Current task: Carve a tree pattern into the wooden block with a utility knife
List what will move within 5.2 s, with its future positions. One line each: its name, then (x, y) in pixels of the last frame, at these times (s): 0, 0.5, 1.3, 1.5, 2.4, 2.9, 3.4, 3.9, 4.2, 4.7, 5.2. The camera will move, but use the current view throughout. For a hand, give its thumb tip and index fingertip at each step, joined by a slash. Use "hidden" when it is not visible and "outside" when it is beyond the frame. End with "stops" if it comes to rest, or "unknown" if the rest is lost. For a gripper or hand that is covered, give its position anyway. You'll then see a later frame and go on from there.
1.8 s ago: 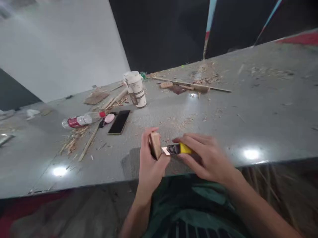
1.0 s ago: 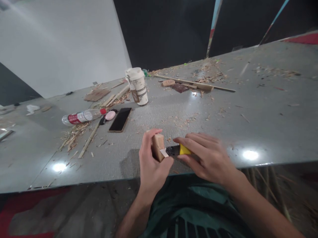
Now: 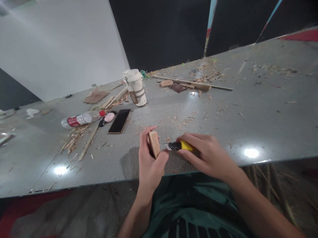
wooden block with drawn circle: (154, 143) (156, 145) (154, 147) (157, 146) (157, 146) (157, 146) (155, 144) (158, 145) (159, 146) (160, 147) (158, 146)
yellow and black utility knife: (183, 145) (182, 148) (196, 130) (187, 136) (181, 141) (181, 142) (184, 142) (179, 151) (180, 152) (181, 151) (183, 151)
left hand: (164, 150)/(157, 130) (165, 154)/(160, 130) (164, 154)/(158, 133) (166, 153)/(161, 132) (167, 153)/(160, 132) (166, 153)/(160, 131) (166, 144)/(159, 127) (178, 154)/(165, 132) (179, 156)/(167, 132) (179, 154)/(167, 135) (181, 155)/(162, 131)
right hand: (177, 150)/(177, 146) (178, 153)/(173, 145) (191, 132)/(189, 132) (182, 138)/(182, 139) (175, 144)/(183, 145) (175, 145)/(182, 146) (182, 147)/(176, 140) (176, 158)/(169, 144) (176, 160)/(170, 144) (177, 157)/(172, 141) (181, 155)/(174, 141)

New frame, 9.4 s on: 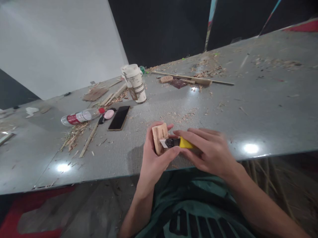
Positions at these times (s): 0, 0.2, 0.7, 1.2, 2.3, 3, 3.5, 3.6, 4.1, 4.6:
left hand: (181, 146)/(164, 125) (182, 149)/(163, 124) (179, 148)/(165, 123) (178, 142)/(164, 123) (178, 148)/(160, 122) (176, 150)/(158, 119) (167, 137)/(157, 119) (174, 138)/(159, 119) (178, 144)/(163, 122) (179, 145)/(166, 123)

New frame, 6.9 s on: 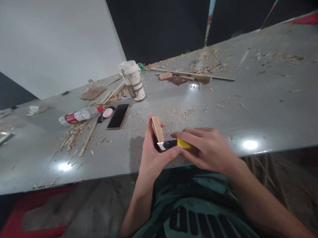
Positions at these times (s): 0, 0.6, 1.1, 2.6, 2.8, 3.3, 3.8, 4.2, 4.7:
wooden block with drawn circle: (158, 132) (160, 133) (159, 136) (159, 137) (156, 138) (160, 139) (154, 136) (150, 135) (150, 136)
yellow and black utility knife: (180, 143) (185, 133) (185, 132) (181, 147) (182, 147) (182, 141) (184, 138) (180, 148) (181, 146)
left hand: (181, 145)/(152, 115) (177, 145)/(153, 114) (165, 138)/(161, 119) (153, 129)/(151, 116) (156, 130)/(145, 116) (158, 131)/(154, 117) (151, 129)/(140, 116) (149, 130)/(133, 117) (148, 132)/(133, 118)
right hand: (178, 147)/(173, 139) (180, 136)/(178, 127) (181, 137)/(177, 128) (178, 152)/(174, 143) (178, 153)/(173, 142) (177, 147)/(173, 136) (179, 143)/(176, 133) (175, 154)/(173, 143) (175, 153)/(174, 140)

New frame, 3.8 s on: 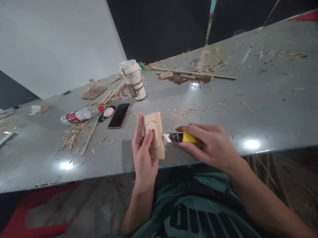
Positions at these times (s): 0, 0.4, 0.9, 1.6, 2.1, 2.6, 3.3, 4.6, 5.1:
yellow and black utility knife: (185, 137) (180, 146) (181, 145) (187, 133) (184, 141) (183, 143) (184, 141) (184, 138) (183, 144)
left hand: (152, 128)/(141, 115) (150, 129)/(133, 116) (149, 131)/(133, 117) (155, 130)/(145, 116) (156, 132)/(147, 116) (154, 130)/(143, 116) (155, 131)/(144, 116) unknown
right hand: (179, 142)/(176, 132) (175, 153)/(173, 142) (176, 152)/(175, 139) (180, 137)/(179, 128) (178, 146)/(176, 134) (177, 148)/(175, 138) (177, 147)/(176, 137) (177, 145)/(177, 138) (177, 150)/(177, 141)

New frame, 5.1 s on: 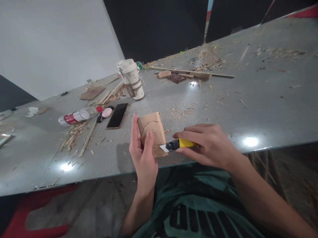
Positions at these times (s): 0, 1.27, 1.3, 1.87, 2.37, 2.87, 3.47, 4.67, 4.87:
wooden block with drawn circle: (152, 135) (151, 135) (151, 135) (153, 135) (162, 137) (160, 136) (156, 135) (149, 131) (149, 131)
yellow and black utility knife: (181, 143) (182, 139) (182, 139) (184, 138) (187, 127) (188, 128) (186, 131) (182, 142) (181, 141)
left hand: (150, 131)/(133, 116) (149, 133)/(131, 117) (149, 133)/(132, 117) (150, 133)/(134, 117) (158, 134)/(142, 116) (158, 132)/(140, 117) (153, 129)/(154, 124) (147, 129)/(140, 120) (148, 129)/(143, 119)
right hand: (176, 149)/(176, 140) (176, 144)/(177, 135) (176, 144)/(177, 135) (177, 143)/(177, 133) (180, 131)/(181, 124) (181, 131)/(181, 125) (179, 135)/(180, 127) (176, 148)/(173, 137) (175, 147)/(174, 136)

